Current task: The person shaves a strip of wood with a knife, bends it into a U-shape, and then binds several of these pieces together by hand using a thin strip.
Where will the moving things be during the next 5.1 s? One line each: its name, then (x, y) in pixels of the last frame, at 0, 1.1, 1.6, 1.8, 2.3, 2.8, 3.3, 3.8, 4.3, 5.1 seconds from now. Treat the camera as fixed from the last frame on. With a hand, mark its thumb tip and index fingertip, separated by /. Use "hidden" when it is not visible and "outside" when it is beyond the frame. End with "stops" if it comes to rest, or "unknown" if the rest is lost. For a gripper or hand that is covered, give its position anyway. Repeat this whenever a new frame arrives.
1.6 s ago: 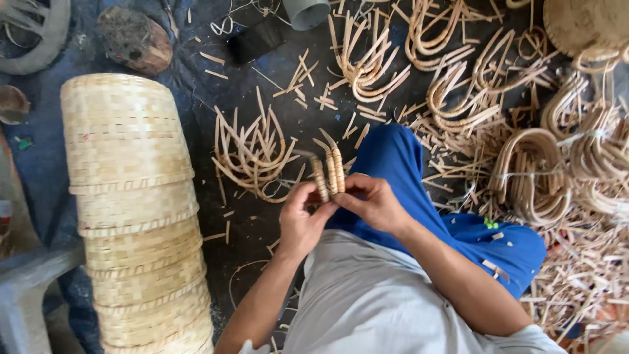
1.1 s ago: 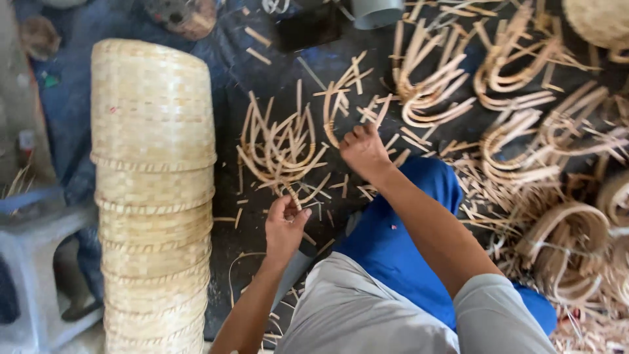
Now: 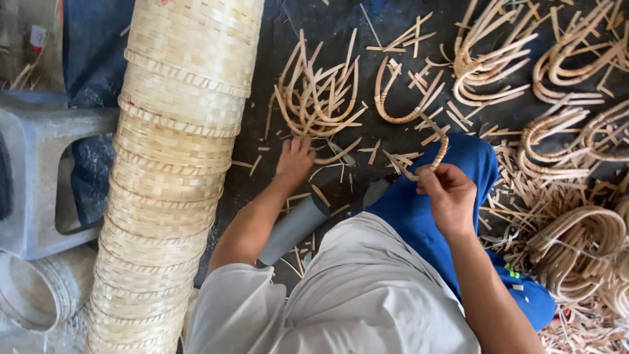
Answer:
bunch of U-shaped wrapped wooden pieces: (438, 157) (404, 165) (413, 165) (411, 162) (401, 165) (399, 162) (407, 168) (418, 163) (421, 163) (417, 174)
left hand: (307, 160)/(310, 151) (382, 183)/(385, 174) (305, 138)/(309, 128) (333, 153)/(328, 141) (394, 195)/(398, 163) (393, 191)/(391, 162) (404, 192)/(401, 167) (352, 126)/(360, 118) (345, 129)/(340, 120) (401, 191)/(404, 164)
right hand: (424, 170)/(420, 170) (391, 197)/(391, 191) (397, 194)/(397, 188) (396, 194)/(394, 187) (392, 203)/(391, 196) (395, 202)/(393, 192) (392, 202)/(392, 192) (401, 188)/(401, 184) (403, 188)/(403, 184) (400, 204)/(399, 191)

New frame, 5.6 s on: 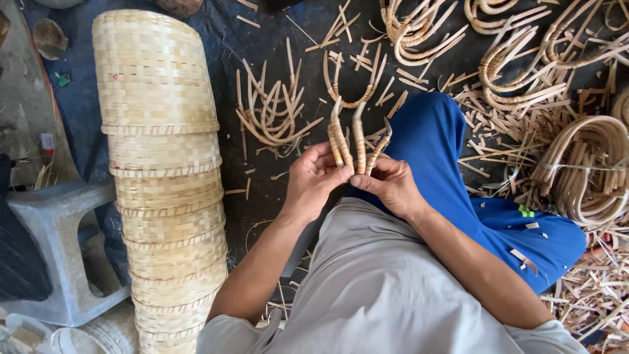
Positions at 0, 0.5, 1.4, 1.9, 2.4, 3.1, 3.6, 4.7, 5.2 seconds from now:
bunch of U-shaped wrapped wooden pieces: (362, 149) (357, 151) (391, 133) (387, 133) (391, 133) (369, 138) (356, 142) (351, 141) (358, 138)
pair of U-shaped wrapped wooden pieces: (339, 144) (343, 150) (323, 27) (318, 31) stops
U-shaped wrapped wooden piece: hidden hidden hidden hidden hidden (299, 144) (342, 138) (338, 139) (348, 138)
left hand: (348, 167)/(342, 145) (342, 169)/(345, 144) (330, 50)/(333, 39) (283, 131)/(277, 118) (282, 137)/(278, 125) (297, 132)/(299, 134) (350, 165)/(351, 143) (335, 147)/(342, 138) (337, 157)/(339, 145)
right hand: (356, 180)/(353, 166) (352, 182)/(348, 171) (374, 164)/(373, 153) (372, 163)/(371, 155) (375, 163)/(375, 153) (357, 170)/(357, 159) (348, 177)/(344, 163) stops

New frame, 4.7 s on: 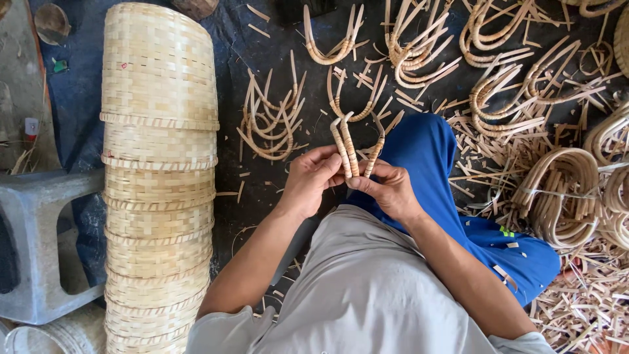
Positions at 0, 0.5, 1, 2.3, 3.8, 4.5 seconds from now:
bunch of U-shaped wrapped wooden pieces: (354, 152) (359, 150) (368, 142) (358, 147) (348, 138) (351, 133)
U-shaped wrapped wooden piece: (341, 149) (350, 150) (359, 140) (337, 143) (319, 135) (284, 139)
left hand: (338, 157)/(345, 149) (337, 167)/(341, 156) (274, 161)/(275, 153) (341, 174)/(342, 167) (336, 167)/(330, 164) (294, 168)/(301, 152)
right hand: (352, 182)/(349, 171) (348, 184)/(346, 174) (354, 172)/(352, 164) (351, 185)/(348, 171) (338, 182)/(336, 162) (354, 175)/(354, 155)

